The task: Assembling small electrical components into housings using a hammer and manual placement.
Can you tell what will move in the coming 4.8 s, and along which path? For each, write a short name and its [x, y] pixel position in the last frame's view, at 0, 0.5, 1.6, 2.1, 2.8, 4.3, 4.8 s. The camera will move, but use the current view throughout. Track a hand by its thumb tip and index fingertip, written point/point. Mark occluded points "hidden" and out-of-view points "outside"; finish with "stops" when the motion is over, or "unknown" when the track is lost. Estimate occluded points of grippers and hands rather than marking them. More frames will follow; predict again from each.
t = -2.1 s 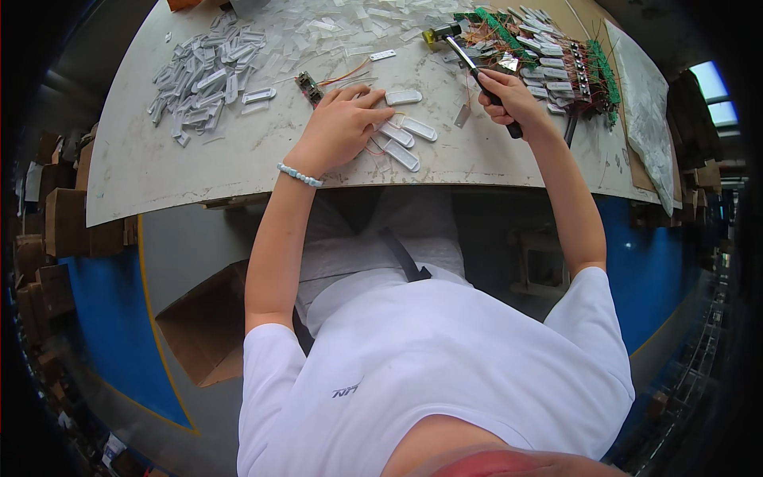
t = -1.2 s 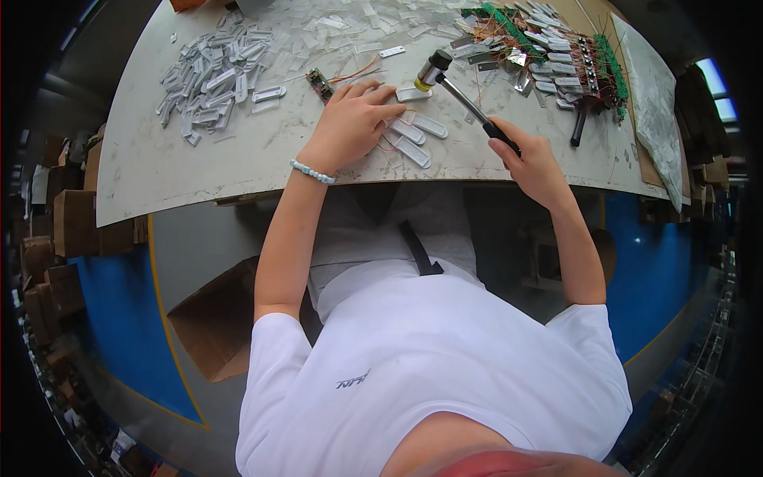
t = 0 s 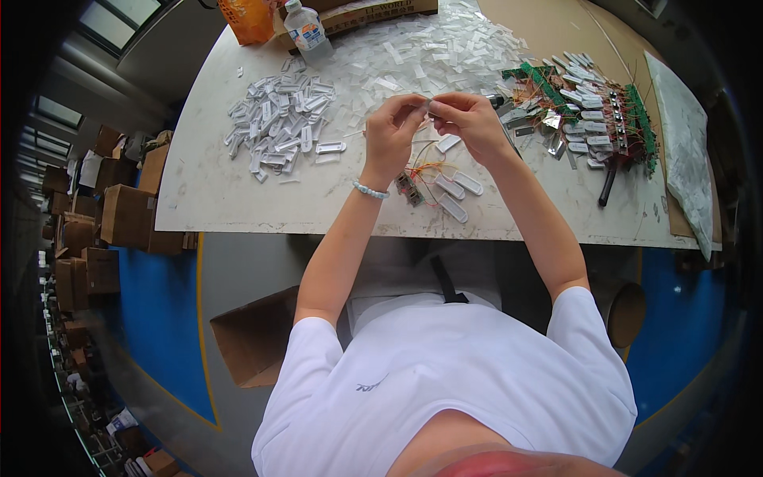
white plastic housing: [427, 107] [471, 98] [466, 113] [468, 113] [441, 120] [438, 127] [437, 129]
left hand: [419, 108]/[422, 97] [421, 126]/[417, 122] [427, 127]/[422, 121] [427, 126]/[423, 119] [428, 120]/[425, 118] [421, 131]/[424, 124] [412, 150]/[428, 141]
right hand: [434, 106]/[428, 105] [473, 105]/[469, 101] [474, 112]/[470, 106] [475, 113]/[471, 107] [444, 113]/[440, 109] [438, 128]/[440, 120] [433, 124]/[436, 115]

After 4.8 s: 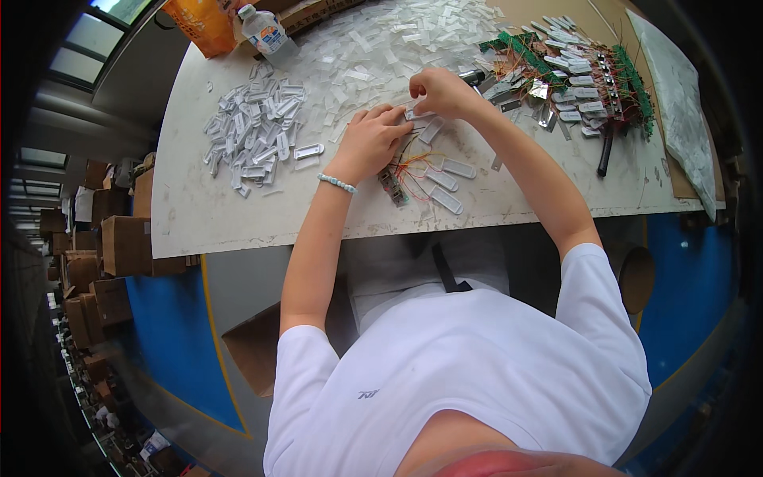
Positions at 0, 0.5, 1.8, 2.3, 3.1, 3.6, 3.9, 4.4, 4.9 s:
black-handled mallet: [473, 79] [473, 79] [473, 79] [473, 79] [486, 121] [467, 111] [482, 104] [489, 107] [489, 107]
green circuit board strip with wires: [389, 181] [389, 181] [389, 181] [389, 181] [389, 181] [389, 181] [389, 181] [358, 135] [496, 50]
white plastic housing: [418, 113] [419, 111] [419, 111] [419, 111] [419, 111] [419, 111] [419, 111] [419, 111] [396, 61]
clear plastic cover: hidden hidden [415, 109] [418, 108] [419, 111] [419, 111] [419, 111] [419, 111] [396, 61]
left hand: [395, 137]/[411, 126] [391, 135]/[412, 122] [392, 134]/[413, 121] [392, 133]/[415, 120] [391, 132]/[413, 120] [389, 131]/[414, 121] [381, 126]/[402, 115] [311, 196]/[310, 179] [308, 200]/[308, 184]
right hand: [414, 107]/[416, 97] [420, 95]/[416, 88] [427, 111]/[422, 102] [427, 106]/[424, 94] [492, 131]/[488, 132] [486, 139]/[490, 131] [490, 118]/[493, 121] [363, 167]/[352, 137] [486, 33]/[472, 14]

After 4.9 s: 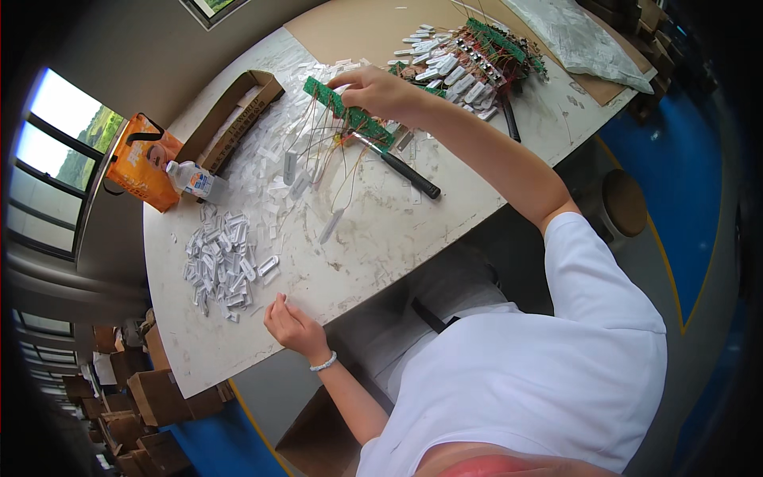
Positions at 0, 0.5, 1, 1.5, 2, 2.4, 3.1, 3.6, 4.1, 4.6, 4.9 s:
green circuit board strip with wires: [348, 113] [476, 42] [498, 43] stops
green circuit board strip with wires: [401, 89] [401, 89] [386, 44] [330, 120] [330, 112] [347, 117] [316, 189] [318, 255] stops
left hand: [286, 308]/[280, 295] [286, 307]/[280, 296] [290, 306]/[283, 296] [295, 302]/[288, 291] [296, 303]/[289, 291] [298, 302]/[290, 291] [275, 286]/[267, 278] [247, 270]/[244, 270] [241, 275]/[238, 272] [258, 272]/[251, 270] [255, 275]/[250, 272]
right hand: [340, 102]/[326, 92] [470, 27]/[471, 21] [404, 44]/[401, 41] [362, 98]/[360, 94] [367, 96]/[357, 86] [366, 105]/[358, 102] [339, 189]/[318, 169] [358, 252]/[338, 231] [390, 247]/[381, 234] [399, 244]/[393, 235] [398, 246]/[390, 238]

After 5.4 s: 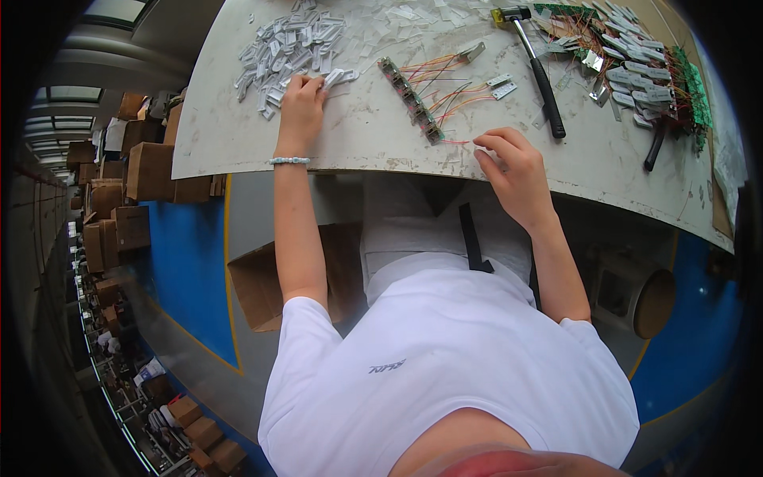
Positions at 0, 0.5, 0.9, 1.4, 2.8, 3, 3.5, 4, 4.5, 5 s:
white plastic housing: hidden [330, 79] [322, 76] [489, 107] [495, 122] [488, 120] [487, 117] [488, 122] stops
left hand: [324, 93]/[322, 79] [334, 81]/[328, 73] [317, 80]/[317, 73] [469, 110]/[469, 105] [474, 113]/[473, 110] [473, 111]/[473, 107] [471, 112]/[477, 106] [468, 110]/[474, 106] [470, 112]/[476, 105] [468, 111]/[479, 102]
right hand: [481, 155]/[479, 143] [472, 163]/[470, 154] [467, 162]/[465, 152] [498, 122]/[494, 105] [502, 123]/[498, 117] [497, 120]/[499, 117] [498, 114]/[496, 114] [496, 118]/[492, 111] [493, 117]/[492, 114] [488, 121]/[493, 116]

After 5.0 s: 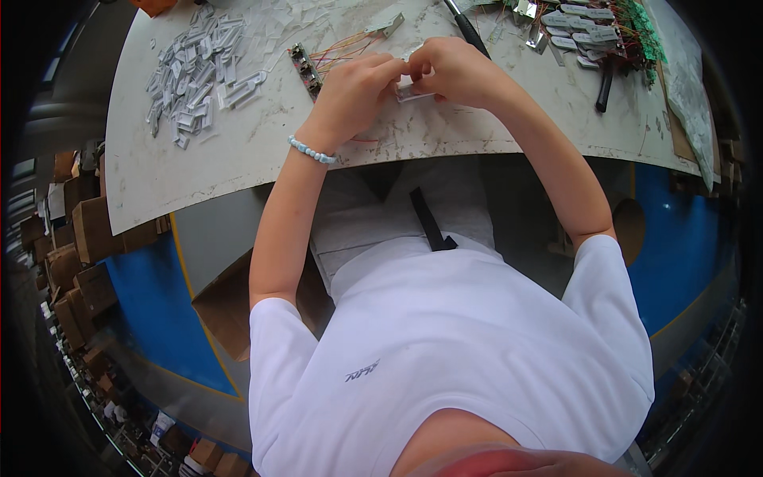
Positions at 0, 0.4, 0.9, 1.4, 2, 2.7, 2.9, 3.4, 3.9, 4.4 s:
white plastic housing: [412, 93] [415, 92] [404, 88] [397, 85] [394, 68] stops
clear plastic cover: hidden hidden hidden hidden outside [385, 15] [420, 43] [402, 73] [402, 73] [404, 63]
left hand: [393, 81]/[403, 69] [393, 107]/[400, 91] [388, 124]/[402, 104] [392, 123]/[402, 104] [404, 119]/[400, 102] [405, 116]/[401, 97] stops
right hand: [417, 87]/[421, 80] [417, 93]/[428, 85] [415, 86]/[426, 76] [417, 86]/[429, 77] outside [401, 11]/[394, 6] [436, 41]/[430, 31] [426, 77]/[420, 69] [421, 76]/[418, 68] [469, 28]/[469, 17]

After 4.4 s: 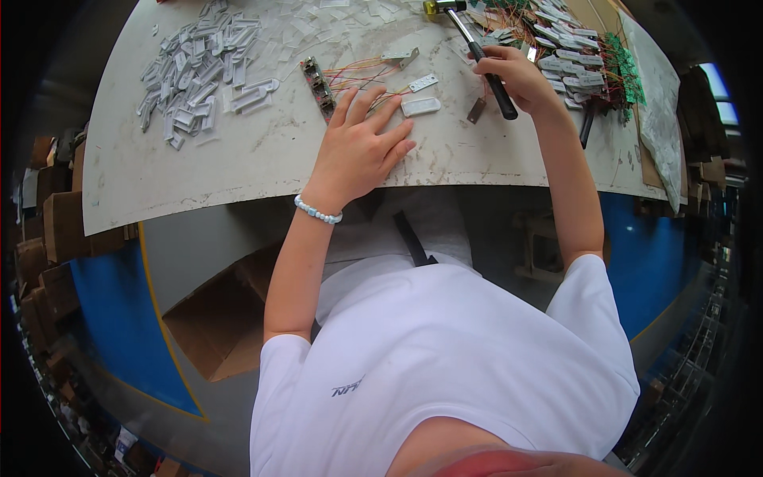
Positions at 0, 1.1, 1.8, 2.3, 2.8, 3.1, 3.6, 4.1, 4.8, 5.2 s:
black-handled mallet: [476, 50] [461, 133] [491, 83] [492, 102] [473, 107] [510, 87] [499, 46] stops
white plastic housing: hidden hidden hidden hidden [187, 93] [193, 84] [324, 73] [463, 76] [461, 61] [420, 88]
left hand: [411, 143]/[409, 125] [410, 141]/[410, 122] [281, 69]/[283, 49] [213, 89]/[208, 72] [194, 94]/[189, 84] [195, 93]/[189, 79] [296, 87]/[304, 68] [431, 139]/[428, 124] [393, 83]/[384, 76] [398, 89]/[393, 82]
right hand: [475, 67]/[474, 56] [495, 165]/[498, 153] [507, 106]/[508, 108] [501, 116]/[496, 112] [494, 154]/[492, 120] [514, 113]/[517, 97] [468, 130]/[472, 99] [477, 73]/[466, 56] [460, 61]/[451, 52] [425, 77]/[414, 77]

